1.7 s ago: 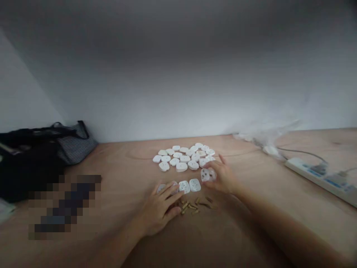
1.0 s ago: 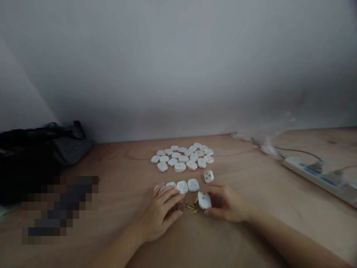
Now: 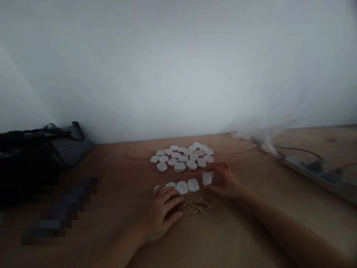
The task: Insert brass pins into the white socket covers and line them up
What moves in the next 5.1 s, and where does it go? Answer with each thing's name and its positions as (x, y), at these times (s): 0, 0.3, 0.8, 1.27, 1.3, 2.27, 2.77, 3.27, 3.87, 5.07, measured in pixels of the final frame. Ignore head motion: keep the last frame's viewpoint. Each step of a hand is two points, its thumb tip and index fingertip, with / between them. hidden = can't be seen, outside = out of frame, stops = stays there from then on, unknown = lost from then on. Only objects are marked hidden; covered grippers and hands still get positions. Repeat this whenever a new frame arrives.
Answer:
white socket cover: (210, 176) (210, 177) (210, 177) (217, 173) (217, 173) (214, 187) (197, 212) (215, 179) (213, 182) (218, 181)
left hand: (180, 212)/(186, 200) (180, 212)/(186, 200) (180, 211)/(184, 196) (180, 208)/(183, 193) (178, 207)/(181, 191) (177, 202)/(179, 187) (191, 205)/(191, 207) (167, 200)/(166, 203) (164, 198)/(166, 181) (179, 231)/(184, 202)
right hand: (209, 186)/(206, 173) (203, 191)/(200, 175) (211, 185)/(208, 172) (217, 178)/(216, 170) (217, 179)/(216, 171) (216, 199)/(209, 182) (200, 229)/(194, 204) (215, 187)/(215, 175) (217, 189)/(214, 177) (217, 245)/(198, 206)

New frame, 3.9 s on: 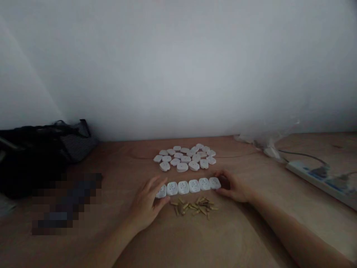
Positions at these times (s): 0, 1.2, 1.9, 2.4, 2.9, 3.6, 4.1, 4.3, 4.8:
white socket cover: (161, 191) (164, 188) (177, 195) (193, 202) (194, 206) (194, 207) (195, 206) stops
brass pin: hidden hidden hidden hidden (176, 204) (189, 207) (191, 207) (192, 208) (193, 205)
left hand: (167, 196)/(169, 180) (180, 229)/(185, 201) (176, 202)/(176, 182) (194, 215)/(188, 182) (172, 205)/(173, 206) (186, 209)/(189, 211) (189, 207)/(191, 209) (193, 213)/(195, 209) (179, 217)/(181, 206)
right hand: (218, 190)/(216, 178) (217, 244)/(199, 206) (198, 218)/(193, 196) (193, 221)/(188, 195) (196, 223)/(193, 200) (194, 223)/(192, 201) (193, 222)/(193, 201) (193, 222)/(192, 202) (196, 220)/(193, 198)

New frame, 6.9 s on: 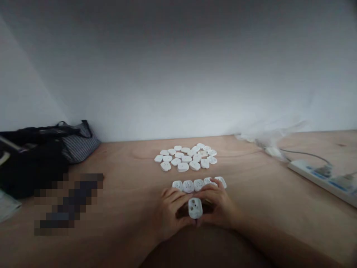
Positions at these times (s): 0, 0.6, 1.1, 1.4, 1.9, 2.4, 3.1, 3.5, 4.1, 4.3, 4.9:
white socket cover: (195, 208) (193, 206) (194, 206) (193, 205) (193, 204) (195, 207) (194, 206) (171, 188) (167, 187) (169, 188) (171, 187)
white socket cover: (177, 185) (177, 185) (177, 185) (177, 185) (177, 185) (177, 185) (177, 185) (177, 185) (178, 184) (194, 179) (204, 195)
brass pin: hidden (207, 201) (210, 196) (200, 202) (198, 204) (198, 205) (197, 207) hidden hidden hidden hidden
left hand: (199, 224)/(196, 197) (197, 221)/(192, 196) (196, 221)/(193, 196) (194, 218)/(192, 194) (195, 217)/(191, 194) (197, 220)/(194, 196) (198, 220)/(195, 195) (174, 197)/(174, 182) (166, 195)/(168, 181) (169, 196)/(170, 181) (171, 193)/(172, 179)
right hand: (196, 231)/(192, 200) (211, 203)/(210, 203) (213, 195)/(212, 198) (205, 203)/(203, 207) (203, 205)/(203, 213) (198, 209)/(194, 197) (197, 218)/(191, 199) (198, 195)/(196, 187) (178, 193)/(175, 177) (193, 187)/(192, 173) (203, 204)/(203, 187)

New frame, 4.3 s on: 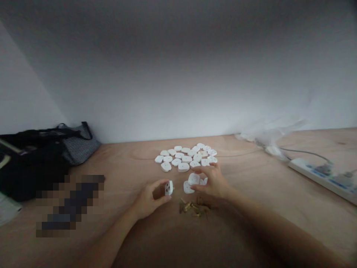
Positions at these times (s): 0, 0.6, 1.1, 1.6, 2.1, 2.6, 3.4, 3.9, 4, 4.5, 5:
white socket cover: (194, 179) (204, 195) (200, 205) (200, 204) (195, 205) (196, 205) (199, 205) (197, 208) (196, 208) (196, 209) (198, 207)
brass pin: hidden hidden (185, 208) (186, 204) (191, 205) (192, 206) (196, 206) (194, 208) (194, 209) stops
brass pin: hidden hidden hidden hidden hidden hidden (188, 208) (187, 202) (190, 200) (193, 203) (194, 204)
left hand: (169, 197)/(170, 182) (171, 194)/(172, 180) (184, 212)/(186, 206) (183, 205)/(186, 207) (190, 207)/(194, 205) (193, 207)/(195, 204) (187, 213)/(188, 212) (186, 202)/(188, 203) (187, 203)/(191, 203) (191, 204)/(193, 204) (196, 218)/(199, 201)
right hand: (193, 187)/(193, 173) (204, 204)/(203, 187) (203, 216)/(196, 197) (202, 217)/(196, 197) (195, 218)/(190, 197) (196, 217)/(192, 198) (202, 217)/(196, 197) (200, 221)/(193, 199) (199, 222)/(192, 199) (197, 225)/(193, 196) (201, 218)/(196, 190)

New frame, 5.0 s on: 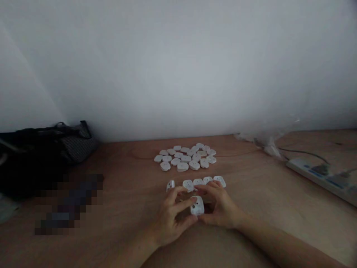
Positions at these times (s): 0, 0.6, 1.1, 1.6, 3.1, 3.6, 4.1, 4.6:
white socket cover: (197, 205) (195, 210) (195, 210) (196, 212) (193, 206) (195, 209) (192, 186) (178, 185)
brass pin: hidden hidden hidden (209, 208) (198, 206) (198, 210) hidden hidden
left hand: (195, 217)/(199, 200) (200, 227)/(198, 197) (197, 224)/(196, 200) (198, 227)/(197, 203) (195, 217)/(192, 196) (197, 223)/(194, 198) (177, 196)/(172, 172) (172, 195)/(173, 180)
right hand: (200, 217)/(195, 189) (199, 232)/(194, 187) (212, 223)/(211, 208) (208, 215)/(210, 211) (198, 212)/(193, 202) (197, 227)/(191, 201) (194, 195)/(191, 180) (178, 193)/(177, 180)

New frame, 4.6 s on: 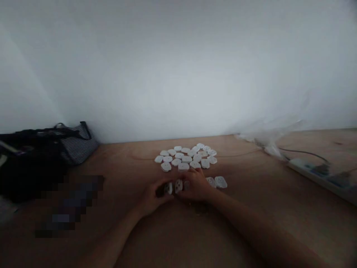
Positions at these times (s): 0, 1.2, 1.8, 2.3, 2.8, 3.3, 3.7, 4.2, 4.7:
white socket cover: hidden (204, 204) (200, 208) (196, 205) (196, 205) (197, 205) (203, 197) (201, 201) (198, 207)
brass pin: hidden (189, 202) (189, 204) (190, 202) (192, 205) (193, 204) (200, 198) (198, 202) (195, 208)
left hand: (173, 196)/(174, 181) (187, 204)/(190, 200) (187, 202)/(188, 205) (188, 202)/(191, 203) (194, 206)/(194, 206) (190, 205)/(194, 199) (192, 209)/(196, 202) (186, 205)/(189, 210) (189, 203)/(192, 202)
right hand: (180, 194)/(178, 180) (203, 219)/(198, 198) (202, 225)/(196, 200) (198, 217)/(196, 199) (196, 218)/(195, 199) (197, 217)/(196, 199) (203, 209)/(203, 190) (201, 214)/(201, 194) (199, 220)/(196, 201)

